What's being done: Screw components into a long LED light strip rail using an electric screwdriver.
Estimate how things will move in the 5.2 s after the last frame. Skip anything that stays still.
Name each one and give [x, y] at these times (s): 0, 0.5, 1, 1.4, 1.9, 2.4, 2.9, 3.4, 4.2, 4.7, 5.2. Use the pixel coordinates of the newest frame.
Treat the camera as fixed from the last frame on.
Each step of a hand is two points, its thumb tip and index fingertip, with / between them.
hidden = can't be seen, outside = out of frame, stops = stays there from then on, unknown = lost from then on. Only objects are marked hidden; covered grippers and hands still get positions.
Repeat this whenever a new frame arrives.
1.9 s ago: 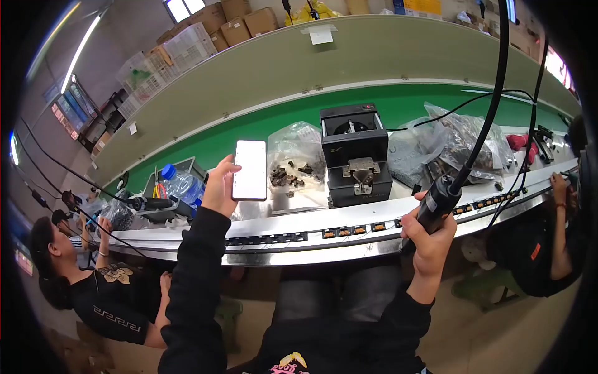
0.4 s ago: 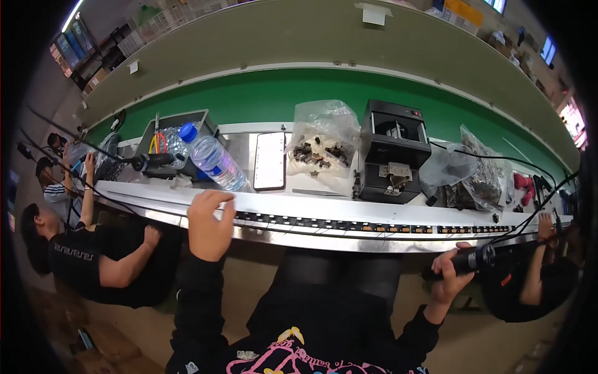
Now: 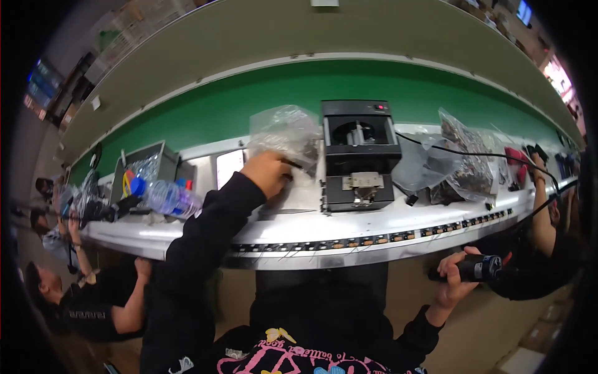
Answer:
black electric screwdriver: [470, 268] [465, 259] [431, 277] [434, 277] [439, 274] [439, 273] [438, 267] [428, 192] [407, 224] [390, 256] [380, 248]
left hand: [283, 180]/[288, 175] [289, 203]/[290, 199] [309, 272]/[310, 263] [313, 266]/[314, 257] [318, 255]/[326, 245] [320, 255]/[326, 241] [322, 254]/[327, 241] [318, 256]/[325, 245] [321, 255]/[328, 244] stops
right hand: [452, 265]/[469, 245] [447, 258]/[463, 234] [394, 279]/[411, 254] [400, 277]/[421, 250] [403, 273]/[422, 246] [403, 274]/[421, 246] [410, 267]/[436, 236] [408, 187]/[429, 137] [370, 223]/[391, 182] [341, 248]/[371, 232] [332, 253]/[360, 222]

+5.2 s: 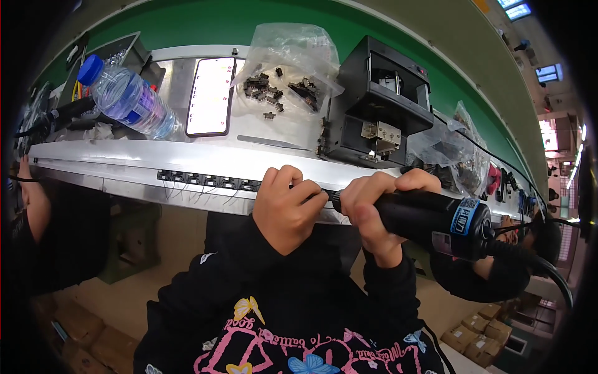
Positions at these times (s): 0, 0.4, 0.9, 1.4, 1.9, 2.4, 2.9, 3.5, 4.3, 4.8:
black electric screwdriver: [420, 217] [414, 209] [413, 202] [416, 225] [394, 198] [400, 182] [420, 176] [484, 206] [487, 172] [476, 157]
left hand: [312, 207]/[320, 200] [313, 205]/[320, 199] [314, 203]/[321, 199] [311, 207]/[323, 198] [314, 203]/[318, 201] [312, 201]/[317, 199] [322, 199]/[325, 196] [312, 201]/[320, 188] [308, 206]/[317, 191] [307, 205]/[316, 190]
right hand: [354, 210]/[401, 180] [348, 221]/[379, 163] [458, 248]/[356, 143] [390, 227]/[373, 164] [416, 245]/[339, 161] [430, 232]/[342, 164] [461, 222]/[350, 146] [508, 249]/[481, 158] [533, 229]/[503, 109] [431, 202]/[438, 123]

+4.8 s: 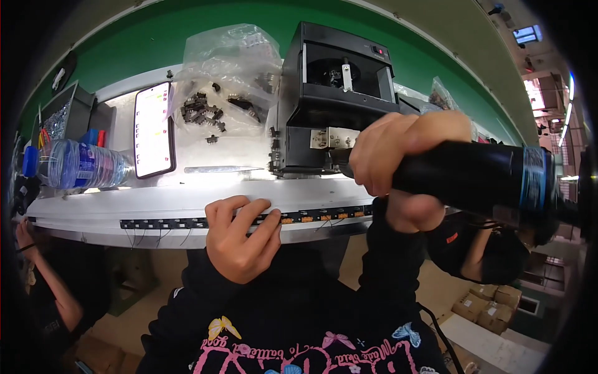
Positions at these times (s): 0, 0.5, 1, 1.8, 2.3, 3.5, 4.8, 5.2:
black electric screwdriver: [458, 174] [458, 207] [447, 209] [375, 252] [359, 268] [405, 229] [449, 243] [458, 256]
left hand: [271, 228]/[275, 213] [265, 227]/[272, 209] [267, 223]/[269, 216] [266, 224]/[271, 216] [267, 228]/[272, 217] [304, 221]/[302, 218] [307, 225]/[311, 216] [203, 129]/[198, 128]
right hand: [396, 235]/[397, 132] [393, 233]/[396, 213] [403, 199]/[445, 121] [308, 236]/[363, 182] [295, 252]/[347, 212] [336, 214]/[374, 185] [430, 218]/[467, 196] [449, 237]/[479, 215]

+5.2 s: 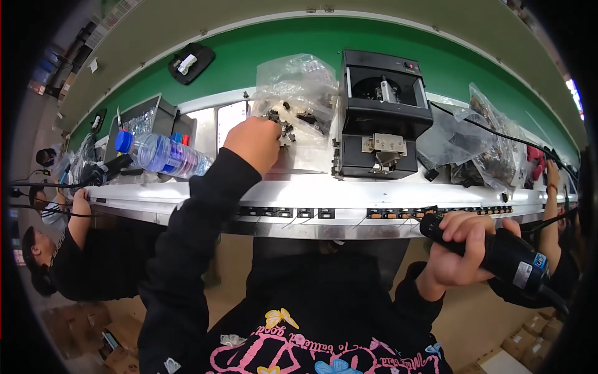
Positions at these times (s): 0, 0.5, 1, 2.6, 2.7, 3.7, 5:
black electric screwdriver: [491, 251] [488, 254] [484, 249] [468, 158] [462, 162] [422, 199] [457, 163]
left hand: [273, 140]/[269, 139] [283, 135]/[279, 135] [281, 203]/[282, 194] [325, 222]/[329, 214] [323, 222]/[328, 214] [324, 219]/[328, 213] [332, 218]/[332, 214]
right hand: [479, 229]/[511, 208] [475, 235]/[506, 216] [471, 231]/[502, 206] [411, 149]/[436, 111] [405, 166]/[415, 128] [360, 194]/[386, 163] [397, 179]/[402, 141]

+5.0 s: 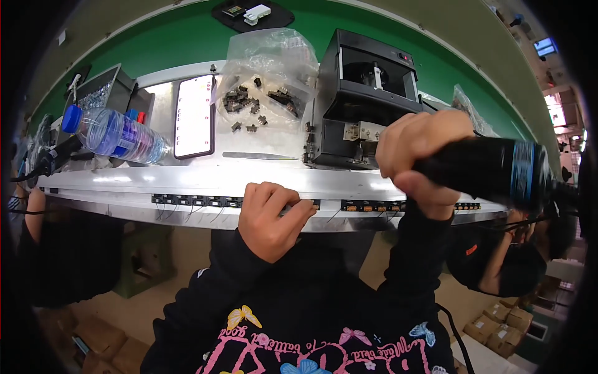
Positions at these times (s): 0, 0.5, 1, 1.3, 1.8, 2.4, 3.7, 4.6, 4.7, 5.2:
black electric screwdriver: [467, 166] [441, 202] [395, 196] [403, 206] [450, 73] [452, 141] [398, 218] [480, 222] [480, 221] [481, 232]
row of black modules with wires: [213, 201] [213, 201] [213, 201] [213, 201] [213, 201] [213, 201] [213, 201] [213, 201] [213, 201] [239, 200]
left hand: [306, 210]/[306, 205] [300, 215]/[302, 210] [301, 218]/[301, 212] [300, 217]/[304, 210] [298, 218]/[300, 213] [296, 218]/[299, 212] [304, 216]/[302, 211] [301, 216]/[300, 208] [251, 213]/[247, 204] [169, 194]/[164, 189]
right hand: [399, 176]/[414, 136] [365, 192]/[404, 144] [329, 190]/[353, 160] [340, 194]/[376, 156] [441, 50]/[470, 40] [388, 163]/[394, 121] [317, 206]/[352, 184] [465, 211]/[495, 175] [463, 212]/[493, 177] [461, 223]/[490, 192]

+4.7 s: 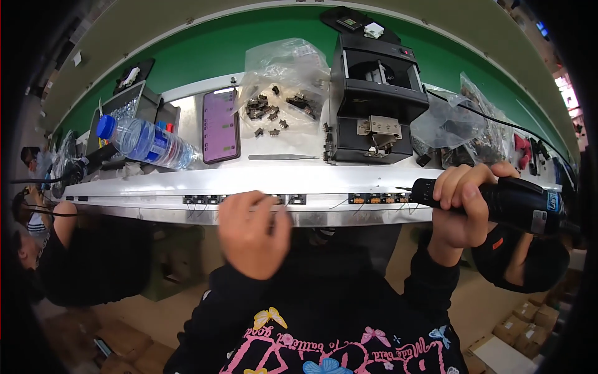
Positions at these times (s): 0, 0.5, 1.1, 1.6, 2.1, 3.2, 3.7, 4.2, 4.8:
black electric screwdriver: [491, 200] [493, 211] [499, 230] [481, 218] [482, 211] [419, 183] [406, 189] [427, 199] [457, 120]
row of black modules with wires: [217, 199] [263, 199] [234, 201] stops
left hand: [275, 209]/[270, 202] [198, 196]/[193, 192] [266, 137]/[261, 134] [304, 210]/[309, 201] [308, 208]/[313, 201] [305, 214]/[313, 201] [305, 213]/[313, 202] [311, 213]/[312, 209] [322, 209]/[326, 204]
right hand: [473, 192]/[498, 154] [472, 204]/[498, 170] [479, 221]/[506, 194] [457, 212]/[483, 180] [456, 204]/[489, 160] [348, 178]/[381, 143] [336, 187]/[371, 158] [368, 202]/[404, 161] [400, 146]/[415, 96]

